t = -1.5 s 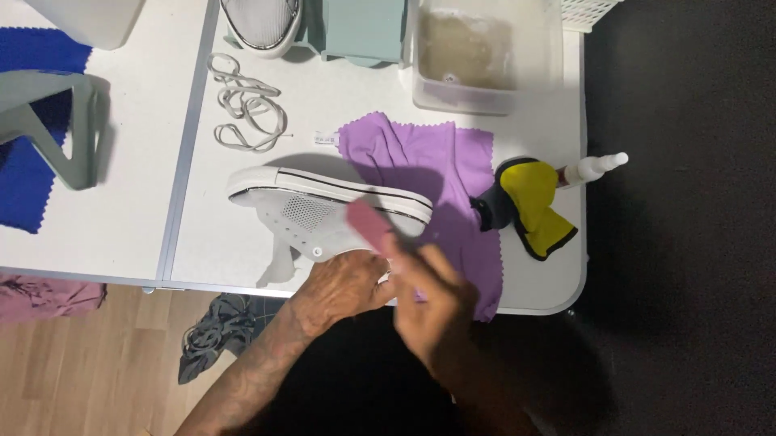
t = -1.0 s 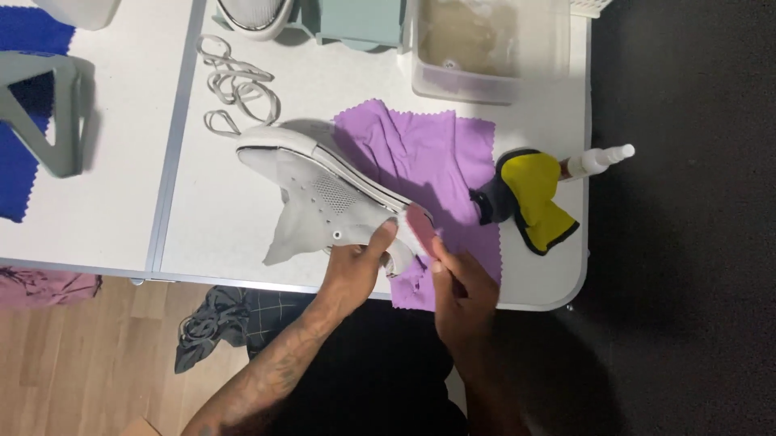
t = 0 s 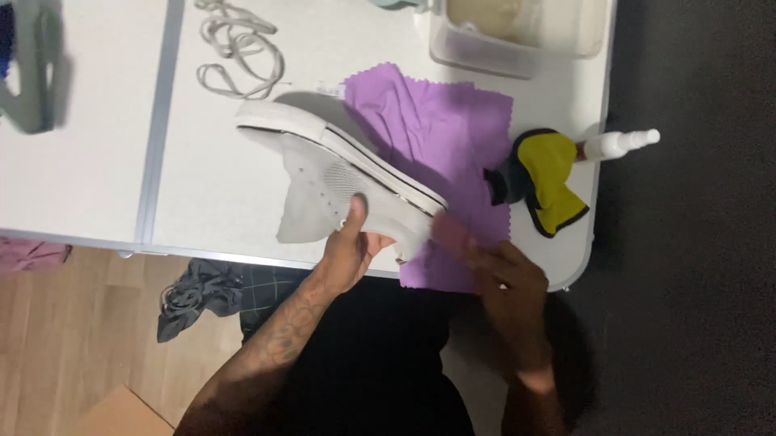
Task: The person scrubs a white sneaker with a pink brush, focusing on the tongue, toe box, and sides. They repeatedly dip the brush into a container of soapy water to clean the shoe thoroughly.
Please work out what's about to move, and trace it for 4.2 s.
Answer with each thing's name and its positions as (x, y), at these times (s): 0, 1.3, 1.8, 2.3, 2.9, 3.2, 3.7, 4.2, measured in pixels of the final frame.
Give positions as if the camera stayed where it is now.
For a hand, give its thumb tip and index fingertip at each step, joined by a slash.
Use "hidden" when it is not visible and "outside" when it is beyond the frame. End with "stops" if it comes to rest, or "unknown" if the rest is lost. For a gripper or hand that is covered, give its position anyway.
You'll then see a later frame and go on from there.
white unlaced sneaker: (339, 179) (342, 172) (338, 188) (341, 190) (339, 190) (340, 192) (342, 197) (339, 199)
pink scrubbing brush: (452, 237) (394, 201) (375, 216) (358, 240) (424, 204) (392, 219) outside outside
left hand: (351, 206)/(400, 205) (351, 198)/(377, 179) (337, 211)/(366, 186) (345, 220)/(364, 227) (333, 215)/(368, 195) (331, 215)/(370, 191) (365, 238)/(376, 253) (366, 239)/(373, 204)
right hand: (472, 256)/(466, 246) (409, 240)/(406, 217) (403, 247)/(397, 223) (399, 267)/(385, 229) (426, 240)/(422, 228) (411, 250)/(407, 244) (542, 2)/outside (509, 10)/outside

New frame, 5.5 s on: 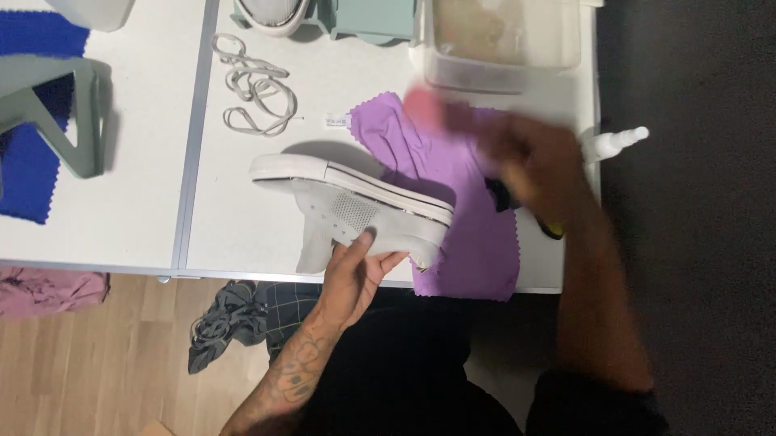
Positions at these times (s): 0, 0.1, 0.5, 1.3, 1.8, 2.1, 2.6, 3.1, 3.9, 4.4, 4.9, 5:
white unlaced sneaker: (353, 210) (353, 201) (349, 203) (350, 202) (349, 201) (356, 200) (357, 191) (351, 200) (353, 189) (353, 203) (353, 200) (352, 195)
pink scrubbing brush: (439, 114) (411, 181) (431, 225) (394, 219) (417, 219) (402, 216) (393, 211) (445, 223) (414, 227) (407, 238) (408, 222) (381, 217)
left hand: (373, 237)/(362, 264) (366, 228)/(364, 239) (361, 227)/(376, 205) (344, 223)/(381, 204) (346, 228)/(383, 211) (351, 224)/(391, 203) (308, 229)/(395, 216) (351, 234)/(378, 226) (375, 217)/(405, 220) (380, 229)/(412, 220) (378, 228)/(418, 220) (371, 226)/(412, 216)
right hand: (490, 135)/(489, 145) (448, 201)/(444, 190) (459, 259)/(446, 248) (421, 249)/(410, 248) (430, 251)/(426, 241) (418, 254)/(418, 243) (409, 247)/(408, 235) (455, 254)/(457, 238) (432, 260)/(437, 247) (422, 270)/(426, 258) (420, 256)/(425, 238) (405, 255)/(409, 236)

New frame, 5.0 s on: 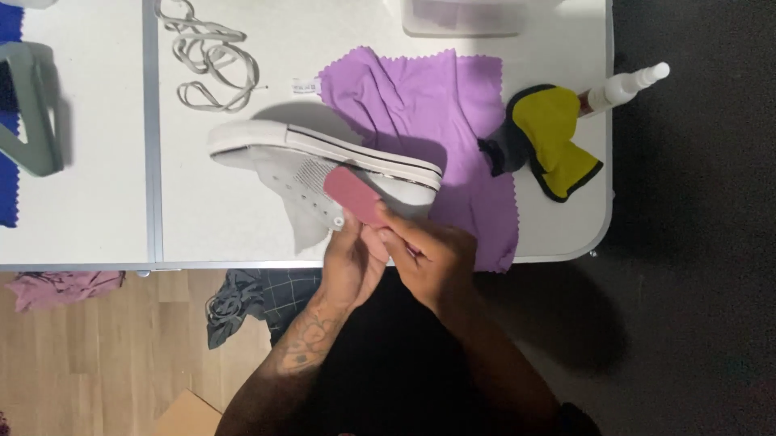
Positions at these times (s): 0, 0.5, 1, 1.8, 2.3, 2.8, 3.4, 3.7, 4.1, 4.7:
white unlaced sneaker: (323, 174) (323, 178) (319, 174) (323, 181) (317, 170) (309, 169) (316, 166) (317, 164) stops
pink scrubbing brush: (356, 197) (409, 210) (436, 232) (468, 244) (410, 207) (406, 187) (391, 204) (365, 244) (372, 250) (386, 224)
left hand: (347, 207)/(392, 193) (347, 215)/(384, 209) (331, 214)/(383, 217) (380, 235)/(377, 242) (371, 226)/(370, 229) (364, 232)/(352, 235) (331, 223)/(353, 192) (312, 217)/(346, 193) (300, 219)/(349, 203) (278, 230)/(354, 190)
right hand: (387, 237)/(389, 216) (430, 244)/(430, 223) (449, 260)/(448, 238) (473, 273)/(476, 253) (425, 243)/(428, 216) (429, 266)/(421, 247) (409, 241)/(413, 218) (398, 257)/(398, 241) (405, 278)/(407, 266) (425, 243)/(418, 232)

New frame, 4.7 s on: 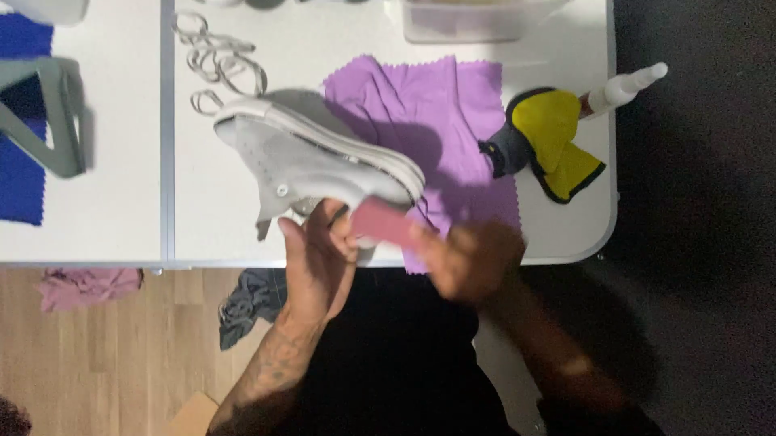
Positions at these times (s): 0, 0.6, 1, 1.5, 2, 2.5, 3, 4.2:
white unlaced sneaker: (318, 161) (322, 184) (330, 182) (357, 187) (362, 193) (370, 190) (364, 184) (369, 179)
pink scrubbing brush: (386, 224) (471, 187) (473, 191) (384, 182) (343, 176) (358, 177) (364, 200) (374, 225)
left hand: (281, 227)/(356, 192) (301, 208)/(364, 218) (321, 201)/(334, 199) (348, 201)/(355, 177) (359, 235)/(354, 184) (357, 243)/(356, 173) (257, 188)/(355, 157) (338, 181)/(369, 163)
right hand: (423, 242)/(416, 232) (488, 218)/(493, 190) (489, 230)/(497, 199) (419, 230)/(394, 210) (382, 194)/(359, 185) (399, 202)/(386, 192) (410, 210)/(389, 194) (398, 260)/(397, 229)

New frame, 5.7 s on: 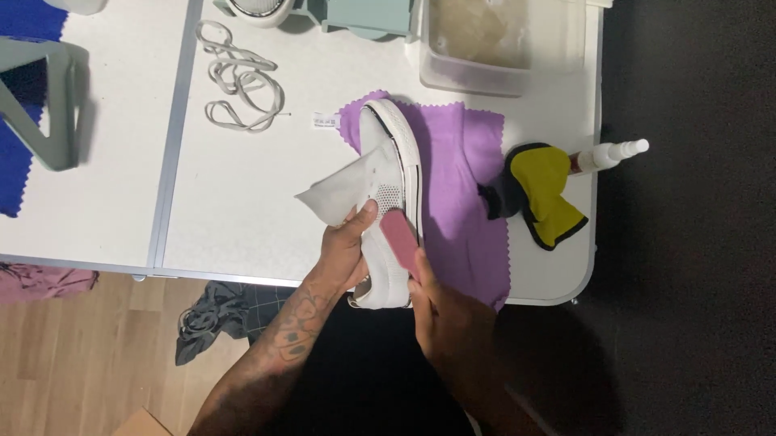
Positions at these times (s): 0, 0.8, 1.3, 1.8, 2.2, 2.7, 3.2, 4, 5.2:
pink scrubbing brush: (401, 241) (402, 168) (498, 193) (528, 220) (577, 88) (471, 24) (491, 56) (480, 171) (444, 174)
left hand: (374, 204)/(379, 189) (383, 206)/(388, 186) (404, 230)/(390, 189) (409, 248)/(426, 173) (416, 150)/(389, 176) (406, 191)/(389, 184) (400, 157)/(369, 176) (397, 176)/(425, 173) (343, 150)/(419, 162)
right hand: (409, 282)/(410, 252) (419, 211)/(420, 182) (495, 235)/(497, 199) (521, 259)/(531, 218) (564, 150)/(571, 113) (481, 38)/(494, 24) (525, 58)/(517, 55) (505, 214)/(505, 185) (449, 219)/(442, 209)

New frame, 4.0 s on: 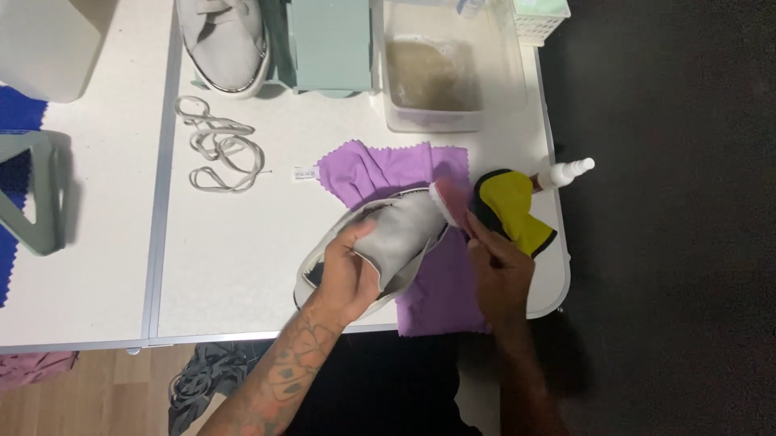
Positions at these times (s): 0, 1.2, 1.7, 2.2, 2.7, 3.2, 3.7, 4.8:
pink scrubbing brush: (450, 203) (418, 210) (412, 217) (364, 260) (483, 165) (411, 63) (455, 89) (376, 265)
left hand: (375, 219)/(400, 213) (322, 202)/(394, 203) (309, 203)/(396, 206) (315, 206)/(398, 214) (409, 272)/(418, 251) (389, 250)/(392, 239) (368, 218)/(390, 216) (352, 218)/(387, 215)
right hand: (478, 240)/(474, 214) (428, 251)/(421, 242) (427, 254)/(424, 240) (391, 294)/(392, 286) (491, 205)/(501, 176) (450, 81)/(430, 72) (489, 116)/(490, 148) (407, 292)/(405, 275)

